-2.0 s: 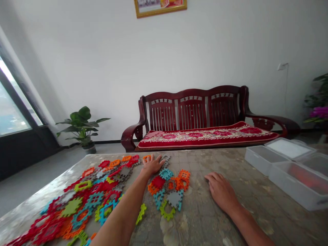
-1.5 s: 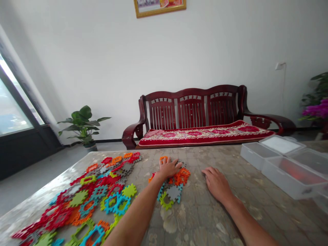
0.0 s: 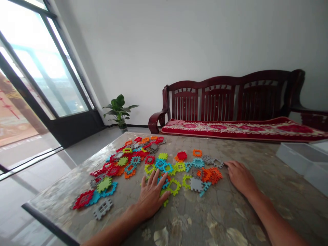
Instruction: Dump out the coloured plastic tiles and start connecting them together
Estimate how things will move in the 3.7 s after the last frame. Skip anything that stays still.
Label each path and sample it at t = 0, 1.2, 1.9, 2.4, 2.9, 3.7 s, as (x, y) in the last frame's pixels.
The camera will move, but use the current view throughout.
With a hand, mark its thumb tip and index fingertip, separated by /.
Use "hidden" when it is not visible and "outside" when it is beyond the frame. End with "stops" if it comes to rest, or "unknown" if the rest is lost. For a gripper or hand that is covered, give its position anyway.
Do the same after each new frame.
pile of coloured plastic tiles: (151, 171) (160, 162) (164, 160) (171, 164) (180, 166) (181, 170)
left hand: (168, 191)/(167, 174) (224, 183)/(221, 163) (190, 151)/(188, 146) (201, 147)/(203, 146) (219, 151)/(223, 150) (217, 147)/(219, 152)
right hand: (230, 168)/(223, 164) (229, 167)/(223, 164) (223, 166)/(219, 160) (225, 164)/(220, 163) (222, 165)/(220, 159) (235, 164)/(233, 159)

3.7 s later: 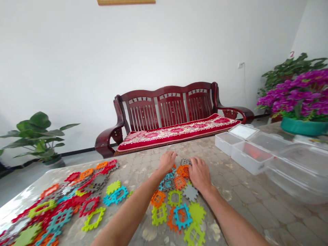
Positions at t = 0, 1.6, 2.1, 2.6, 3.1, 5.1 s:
left hand: (175, 154)/(178, 158) outside outside (49, 237)/(44, 235) (96, 214)/(87, 213) (128, 151)/(126, 151)

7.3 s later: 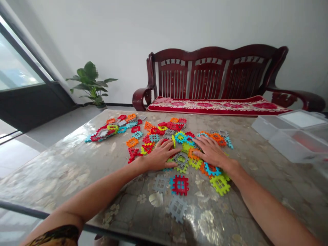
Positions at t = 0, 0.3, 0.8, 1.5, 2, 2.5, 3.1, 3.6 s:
grey window tile: (177, 208) (177, 208) (177, 208) (177, 208) (177, 208) (193, 148) (196, 149) (196, 149)
red window tile: (180, 185) (180, 185) (180, 183) (198, 145) (195, 145) stops
left hand: (178, 167)/(183, 151) (178, 154)/(180, 151) (162, 195)/(165, 176) (175, 155)/(176, 147) (165, 166)/(167, 165) (160, 134)/(160, 132) (152, 127)/(153, 123) (143, 117)/(143, 116)
right hand: (194, 152)/(192, 140) (199, 145)/(195, 138) (182, 194)/(177, 177) (194, 146)/(194, 136) (181, 223)/(170, 202) (196, 153)/(189, 142) (212, 137)/(210, 133) (216, 135)/(218, 131)

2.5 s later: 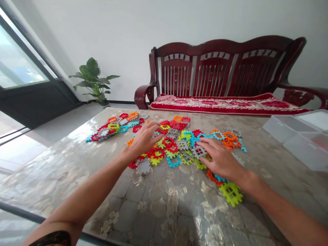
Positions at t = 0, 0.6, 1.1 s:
pile of coloured plastic tiles: (177, 145) (173, 147) (175, 153)
left hand: (163, 135)/(163, 133) (154, 127)/(156, 122) (145, 116)/(145, 115)
right hand: (202, 156)/(195, 144) (219, 138)/(217, 134) (223, 137)/(225, 132)

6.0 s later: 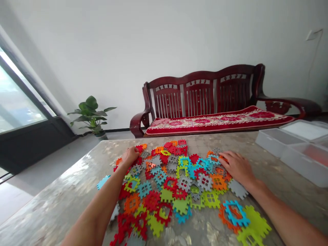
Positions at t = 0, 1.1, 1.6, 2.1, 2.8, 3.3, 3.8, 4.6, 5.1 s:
right hand: (222, 158)/(219, 154) (229, 152)/(225, 148) (223, 157)/(218, 154) (222, 157)/(216, 153) (217, 157)/(213, 157) stops

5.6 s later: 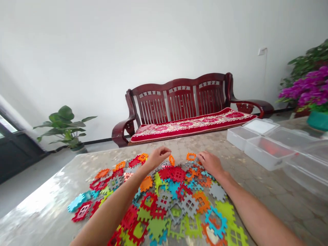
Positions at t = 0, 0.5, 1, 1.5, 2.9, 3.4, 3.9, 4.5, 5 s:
pile of coloured plastic tiles: (161, 197) (156, 200) (158, 196) (157, 189) (158, 187) (158, 187) (163, 184) stops
left hand: (169, 155)/(170, 155) (134, 245)/(140, 200) (159, 214)/(162, 187) (148, 196)/(152, 179) (107, 181)/(106, 178) (130, 163)/(132, 161) (147, 159)/(143, 150) (152, 155)/(151, 151) (155, 148)/(151, 148)
right hand: (198, 155)/(197, 159) (190, 172)/(189, 160) (185, 194)/(180, 177) (186, 201)/(178, 177) (195, 166)/(194, 157) (195, 166)/(193, 158) stops

